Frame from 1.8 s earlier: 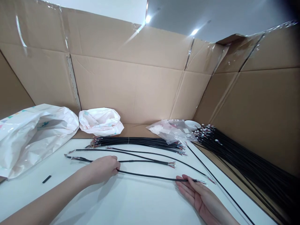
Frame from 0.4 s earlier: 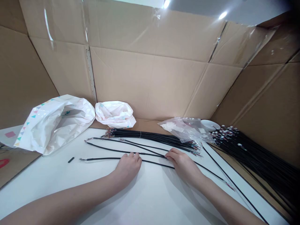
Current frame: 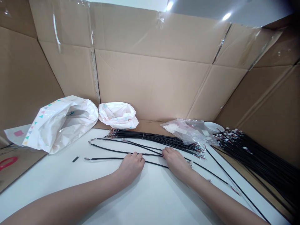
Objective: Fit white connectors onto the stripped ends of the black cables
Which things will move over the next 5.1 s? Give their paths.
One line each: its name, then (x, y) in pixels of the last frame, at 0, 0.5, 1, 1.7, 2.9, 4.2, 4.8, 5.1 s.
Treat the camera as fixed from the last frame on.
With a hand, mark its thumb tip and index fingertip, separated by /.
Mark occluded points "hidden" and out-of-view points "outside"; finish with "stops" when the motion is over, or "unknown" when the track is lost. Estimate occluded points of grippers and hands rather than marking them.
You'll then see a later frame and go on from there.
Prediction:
black cable with stripped ends: (140, 161) (147, 155) (145, 154) stops
black cable with white connector: (140, 154) (199, 146) (180, 164) (153, 190) (173, 184) (179, 198) (179, 202) (179, 203)
left hand: (136, 164)/(140, 163) (133, 152)/(137, 153) (137, 146)/(140, 149) (168, 188)/(170, 188) (142, 140)/(144, 145) (146, 150)/(146, 150) (149, 154)/(150, 155) (149, 154)/(149, 154)
right hand: (167, 154)/(164, 157) (209, 153)/(202, 146) unknown

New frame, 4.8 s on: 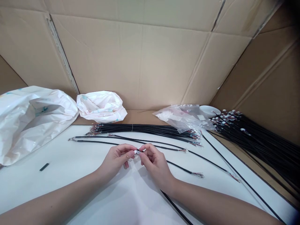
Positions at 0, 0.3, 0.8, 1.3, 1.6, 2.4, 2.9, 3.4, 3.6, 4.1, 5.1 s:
right hand: (140, 153)/(139, 153) (142, 151)/(138, 152) (142, 151)/(138, 153) (140, 151)/(138, 155) (140, 152)/(137, 156) (140, 151)/(138, 153) (141, 151)/(143, 151) (142, 150)/(145, 148) (141, 150)/(144, 148) (141, 150)/(144, 149) (142, 149)/(147, 144)

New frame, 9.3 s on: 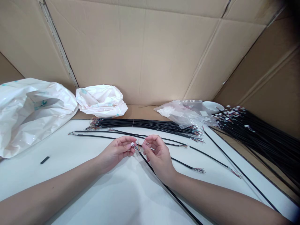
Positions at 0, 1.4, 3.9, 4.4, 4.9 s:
black cable with stripped ends: (136, 144) (136, 144) (136, 144) (141, 145) (135, 137)
right hand: (144, 144)/(146, 141) (141, 146)/(143, 143) (160, 143)/(156, 140) (163, 150)/(157, 150) (169, 130)/(163, 130)

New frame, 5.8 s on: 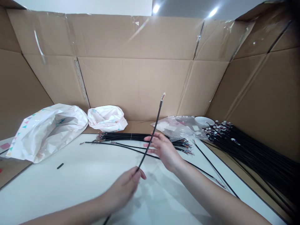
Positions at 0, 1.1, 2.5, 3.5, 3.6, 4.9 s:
black cable with stripped ends: (141, 164) (140, 166) (135, 166) (129, 146) stops
black cable with white connector: (131, 148) (131, 148) (248, 159) (177, 202) (155, 197) (149, 195)
left hand: (142, 169)/(143, 179) (148, 154)/(147, 156) (134, 180)/(142, 169) (137, 153)/(143, 150) (135, 148)/(142, 151) (140, 153)/(141, 152)
right hand: (153, 137)/(154, 133) (180, 119)/(179, 118) (270, 95)/(248, 86) (156, 156)/(153, 159) (135, 163)/(135, 168) (143, 150)/(142, 158)

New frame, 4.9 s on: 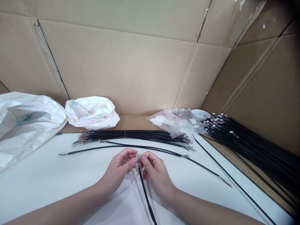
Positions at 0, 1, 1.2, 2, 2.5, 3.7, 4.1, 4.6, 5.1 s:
black cable with white connector: (149, 205) (155, 205) (155, 204) (151, 201) (150, 201) (153, 201) (154, 201) (154, 205) (156, 207)
left hand: (138, 158)/(138, 156) (136, 152)/(135, 163) (135, 153)/(135, 164) (135, 157)/(136, 157) (135, 156)/(135, 162) (137, 157)/(136, 156) (138, 157)/(138, 158) (139, 159)/(138, 159) (139, 160)/(139, 160)
right hand: (142, 155)/(140, 164) (141, 154)/(141, 160) (140, 155)/(141, 161) (137, 157)/(137, 162) (136, 159)/(138, 164) (141, 157)/(141, 163) (141, 160)/(140, 164) stops

